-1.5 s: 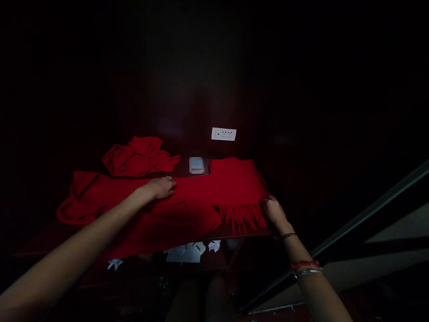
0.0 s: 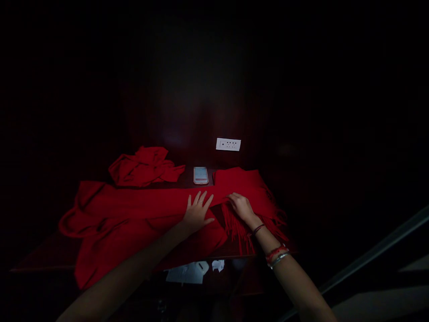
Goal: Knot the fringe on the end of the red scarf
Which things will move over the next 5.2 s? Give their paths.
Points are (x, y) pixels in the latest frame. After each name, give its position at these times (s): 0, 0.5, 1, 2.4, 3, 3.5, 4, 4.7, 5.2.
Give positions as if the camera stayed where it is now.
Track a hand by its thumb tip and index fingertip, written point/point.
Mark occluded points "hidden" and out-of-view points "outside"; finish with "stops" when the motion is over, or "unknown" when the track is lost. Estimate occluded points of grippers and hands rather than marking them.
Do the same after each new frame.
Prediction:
red fringed scarf: (161, 213) (168, 190) (169, 199) (162, 191) (162, 200) (173, 201) (172, 206) stops
left hand: (211, 218)/(211, 197) (127, 198)/(130, 177) (134, 209)/(115, 192) (111, 203)/(111, 191) (102, 198)/(110, 184) (175, 209)/(179, 194) (165, 199)/(165, 194) (199, 199)/(197, 188) (178, 201)/(172, 184)
right hand: (230, 201)/(226, 199) (249, 182)/(244, 179) (195, 204)/(194, 198) (191, 191)/(189, 189) (187, 210)/(184, 211) (203, 205)/(201, 201) (241, 198)/(241, 188) (250, 185)/(250, 186) (235, 175)/(236, 176)

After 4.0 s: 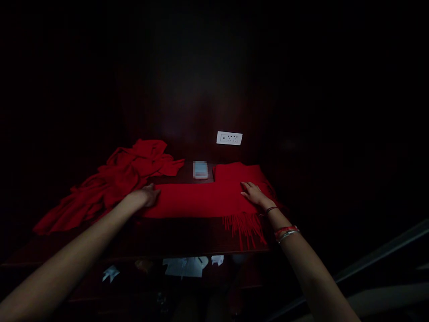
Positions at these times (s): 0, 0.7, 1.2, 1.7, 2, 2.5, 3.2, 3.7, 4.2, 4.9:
red fringed scarf: (171, 200) (171, 197) (173, 199) (171, 196) (171, 195) (174, 191) (170, 196) stops
left hand: (164, 193)/(163, 188) (199, 193)/(196, 182) (177, 195)/(171, 178) (208, 202)/(213, 190) (203, 203)/(215, 199) (202, 188)/(206, 186) (199, 191)/(205, 186) (207, 199)/(218, 189) (216, 193)/(220, 191) (215, 191)/(217, 190)
right hand: (242, 192)/(242, 182) (251, 180)/(251, 181) (236, 169)/(237, 170) (228, 191)/(225, 186) (240, 200)/(235, 186) (245, 189)/(238, 186) (232, 199)/(226, 190) (236, 184)/(238, 182) (243, 188)/(243, 183) (248, 191)/(242, 187)

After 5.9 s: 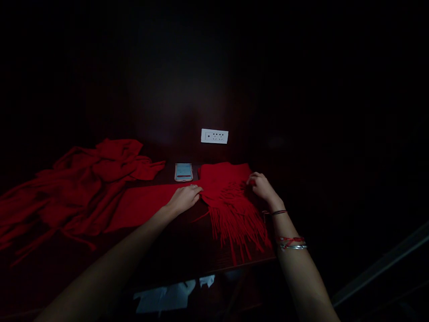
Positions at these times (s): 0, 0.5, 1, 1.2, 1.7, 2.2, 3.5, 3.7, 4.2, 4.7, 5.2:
red fringed scarf: (141, 204) (140, 205) (142, 205) (142, 205) (142, 205) (140, 206) (145, 206) (145, 206) (146, 206) (147, 204) (150, 204)
left hand: (198, 195)/(202, 192) (196, 195)/(200, 193) (198, 204)/(204, 200) (198, 203)/(204, 203) (202, 203)/(209, 200) (207, 214)/(211, 215) (213, 211)/(207, 192) (214, 211)/(207, 192) unknown
right hand: (250, 186)/(246, 187) (243, 193)/(237, 197) (236, 201)/(230, 197) (234, 199)/(231, 199) (235, 209)/(230, 208) (267, 209)/(261, 213) (247, 179)/(246, 182) (239, 187)/(235, 185) (255, 186)/(252, 189) (231, 186)/(227, 184) (245, 178)/(240, 177)

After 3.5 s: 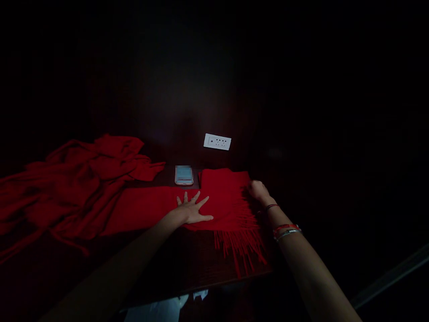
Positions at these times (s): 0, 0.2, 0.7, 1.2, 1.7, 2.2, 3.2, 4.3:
right hand: (247, 187)/(246, 190) (239, 195)/(236, 192) (254, 194)/(251, 198) (232, 193)/(227, 190) (245, 186)/(240, 185) (248, 192)/(246, 194) (239, 195)/(236, 197) (245, 209)/(239, 212)

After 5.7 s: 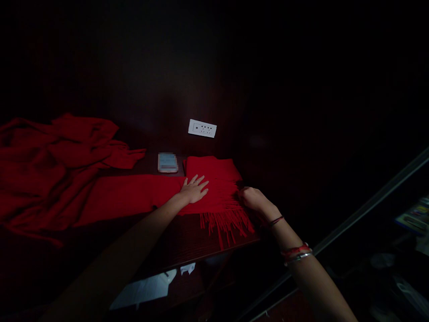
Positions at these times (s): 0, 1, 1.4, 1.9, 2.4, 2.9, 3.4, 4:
right hand: (244, 197)/(239, 201) (229, 207)/(222, 207) (255, 205)/(250, 208) (249, 208)/(247, 212) (229, 199)/(224, 200) (225, 186)/(219, 187) (235, 183)/(232, 184) (218, 184)/(217, 176)

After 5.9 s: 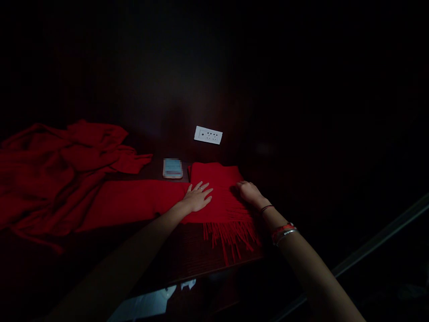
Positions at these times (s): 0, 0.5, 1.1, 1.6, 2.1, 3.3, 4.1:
red fringed scarf: (134, 201) (133, 201) (133, 201) (132, 201) (130, 202) (126, 202) (122, 203)
right hand: (239, 190)/(236, 190) (227, 189)/(222, 190) (227, 199)/(223, 192) (228, 206)/(225, 194) (233, 218)/(225, 213) (225, 224)/(221, 224) (214, 216)/(213, 214)

